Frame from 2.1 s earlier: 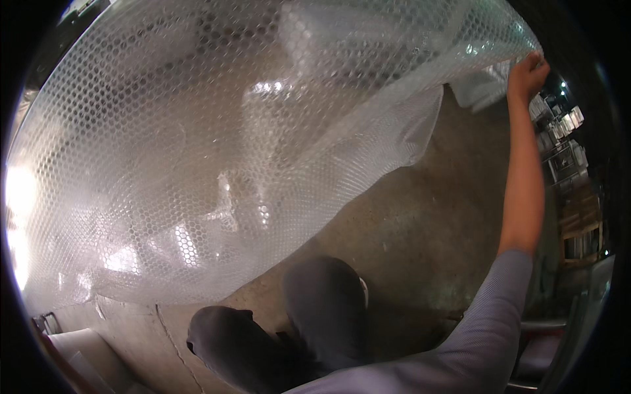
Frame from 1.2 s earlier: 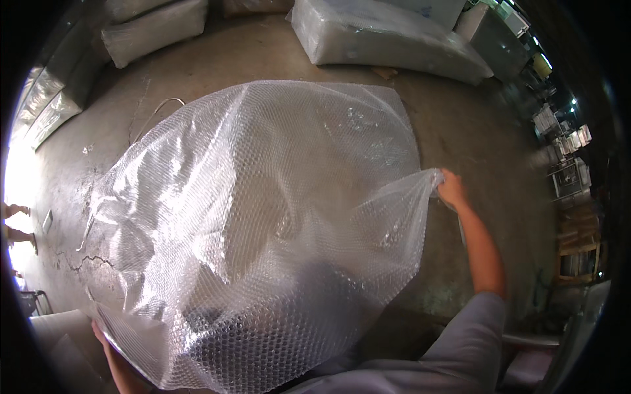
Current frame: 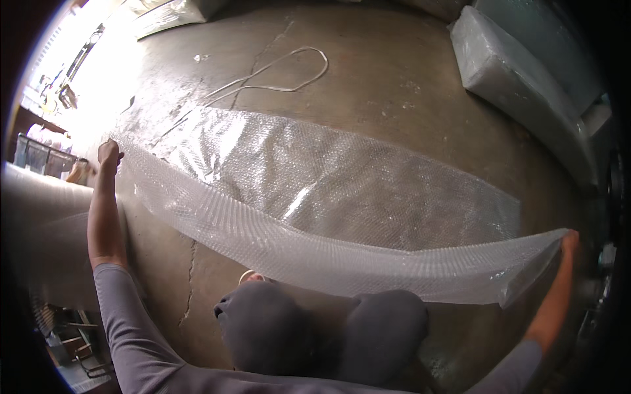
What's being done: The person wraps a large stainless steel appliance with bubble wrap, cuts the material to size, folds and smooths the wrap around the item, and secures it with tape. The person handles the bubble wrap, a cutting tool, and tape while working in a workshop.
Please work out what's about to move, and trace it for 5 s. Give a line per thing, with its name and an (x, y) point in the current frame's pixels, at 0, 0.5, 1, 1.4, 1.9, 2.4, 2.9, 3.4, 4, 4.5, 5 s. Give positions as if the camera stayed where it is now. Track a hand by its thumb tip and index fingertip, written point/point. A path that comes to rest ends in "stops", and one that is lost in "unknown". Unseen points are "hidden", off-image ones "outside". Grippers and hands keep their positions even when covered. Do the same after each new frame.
large bubble wrap sheet: (320, 217) (356, 193) (364, 195) (378, 211) (364, 191) (318, 172) (305, 173) (297, 164) (282, 163) (284, 160) (332, 171)
left hand: (113, 136)/(115, 146) (160, 114)/(144, 117) (205, 130)/(183, 120) (261, 219)/(254, 196) (262, 185)/(259, 166) (322, 240)/(316, 214) (344, 284)/(345, 276) (348, 287)/(344, 277) (339, 257)/(325, 227) (335, 258)/(338, 228) (238, 209)/(222, 196)
right hand: (568, 231)/(566, 232) (545, 212)/(551, 214) (501, 192)/(519, 190) (440, 262)/(458, 254) (429, 252)/(435, 243) (450, 251)/(449, 250) (422, 190)/(420, 189) (405, 190)/(411, 179) (428, 184)/(421, 180) (409, 247)/(416, 240) (493, 223)/(505, 216)

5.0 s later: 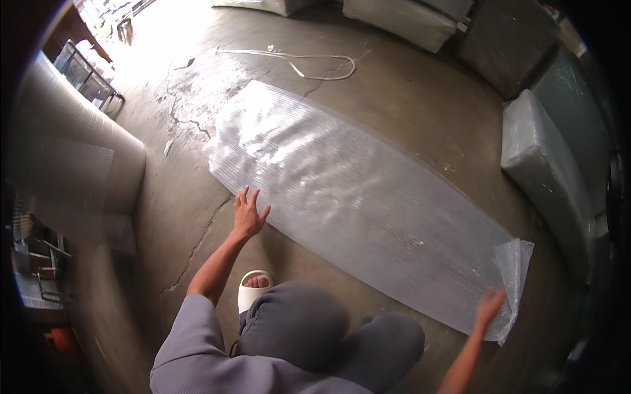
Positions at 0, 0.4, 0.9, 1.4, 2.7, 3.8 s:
large bubble wrap sheet: (360, 202) (361, 208) (337, 200) (352, 204) (396, 225) (578, 111)
left hand: (267, 207)/(256, 189) (231, 187)/(229, 188) (192, 174)/(206, 166) (204, 186)/(207, 190) (235, 225)/(229, 194) outside
right hand: (485, 292)/(497, 289) (397, 284)/(417, 272) (400, 285)/(422, 270) (400, 284)/(423, 272) (414, 291)/(418, 285) unknown

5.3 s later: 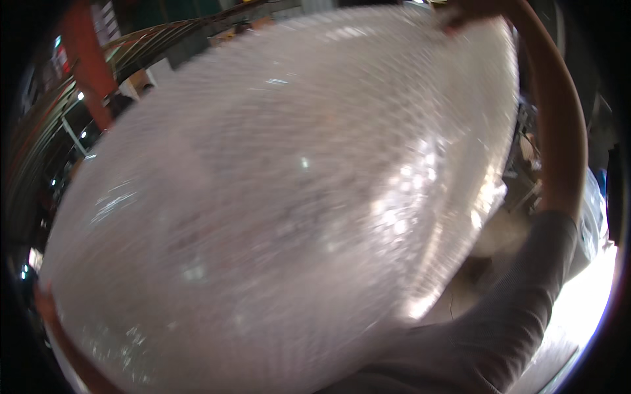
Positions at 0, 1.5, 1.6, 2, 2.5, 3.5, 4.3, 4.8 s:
large bubble wrap sheet: (286, 197) (366, 203) (367, 201) (400, 183) (406, 174) (411, 172) (435, 148) (428, 167)
right hand: (464, 46)/(467, 19) (418, 212)/(429, 196) (420, 214)/(430, 198) (466, 164)/(470, 161) (466, 160)/(469, 149) (429, 138)/(420, 129) (433, 121)/(428, 116) (439, 134)/(431, 130)

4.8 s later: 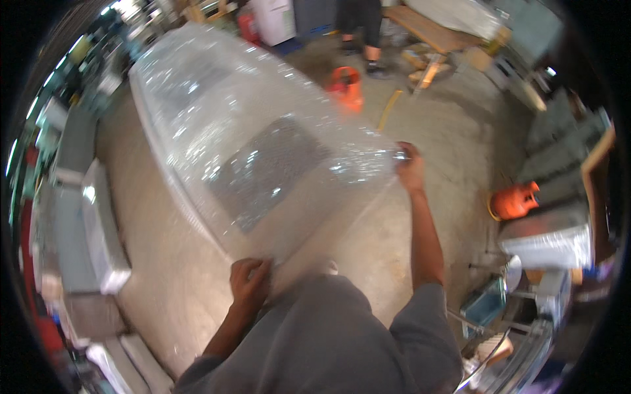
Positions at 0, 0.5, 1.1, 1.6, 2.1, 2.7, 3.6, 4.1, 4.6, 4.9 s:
large bubble wrap sheet: (237, 133) (227, 134) (205, 138) (182, 116) (313, 90) (313, 90) (148, 54) (163, 52) (159, 51) (156, 47)
left hand: (266, 266)/(269, 261) (273, 274)/(272, 271) (292, 289)/(294, 277) (168, 267)/(166, 255) (122, 204)/(124, 197) (97, 169)/(99, 169) (145, 45)/(150, 40) (197, 33)/(205, 28) (199, 30)/(204, 27) (193, 31)/(200, 26)
right hand: (405, 163)/(402, 145) (417, 159)/(412, 147) (382, 140)/(383, 115) (233, 208)/(227, 179) (157, 153)/(161, 150) (119, 110)/(123, 108) (137, 69)/(142, 64) (141, 69)/(142, 69) (135, 67)/(135, 65) (133, 58)/(132, 58)

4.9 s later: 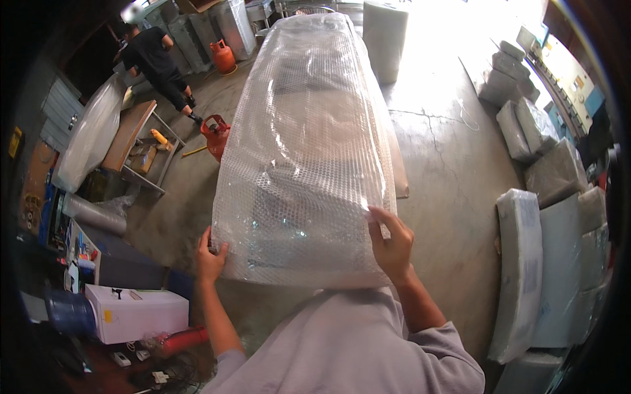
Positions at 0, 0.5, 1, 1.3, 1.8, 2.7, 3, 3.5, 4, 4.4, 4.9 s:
large bubble wrap sheet: (306, 148) (301, 157) (309, 149) (315, 147) (317, 147) (342, 108) (329, 103) (321, 80) (323, 64) (316, 77) (308, 88)
left hand: (224, 244)/(210, 226) (225, 238)/(208, 226) (208, 242)/(206, 226) (208, 240)/(205, 226) (210, 244)/(204, 224) (379, 210)/(346, 200) (382, 193)/(355, 184) (366, 127)/(340, 121) (338, 102)/(317, 109) (303, 104)/(287, 120) (276, 166)/(256, 184)
right hand: (373, 221)/(374, 208) (372, 181)/(370, 168) (397, 244)/(393, 235) (391, 253)/(389, 244) (384, 267)/(386, 258) (398, 199)/(391, 182) (408, 144)/(404, 140) (384, 84)/(378, 83) (345, 31)/(342, 29) (332, 41)/(322, 36) (333, 36)/(328, 35)

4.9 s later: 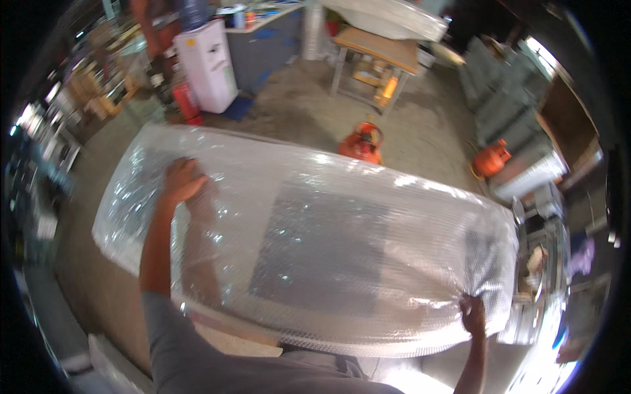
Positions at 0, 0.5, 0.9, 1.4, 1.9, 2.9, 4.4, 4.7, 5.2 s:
large bubble wrap sheet: (315, 241) (337, 246) (363, 241) (359, 212) (327, 211) (387, 212) stops
orange and blue tape dispenser: hidden hidden hidden hidden hidden (403, 357) outside (526, 385) (540, 324)
left hand: (204, 179)/(192, 159) (236, 150)/(230, 132) (251, 143)/(233, 128) (392, 251)/(374, 225) (430, 299)/(422, 271) (374, 372)/(374, 367) (390, 350)/(397, 334) (444, 368)/(440, 363) (527, 316)/(532, 304)
right hand: (459, 304)/(465, 296) (485, 263)/(498, 258) (508, 285)/(516, 285) (507, 312)/(513, 306) (504, 300)/(513, 287) (395, 372)/(389, 375) outside (497, 387)/(503, 387) (526, 328)/(534, 324)

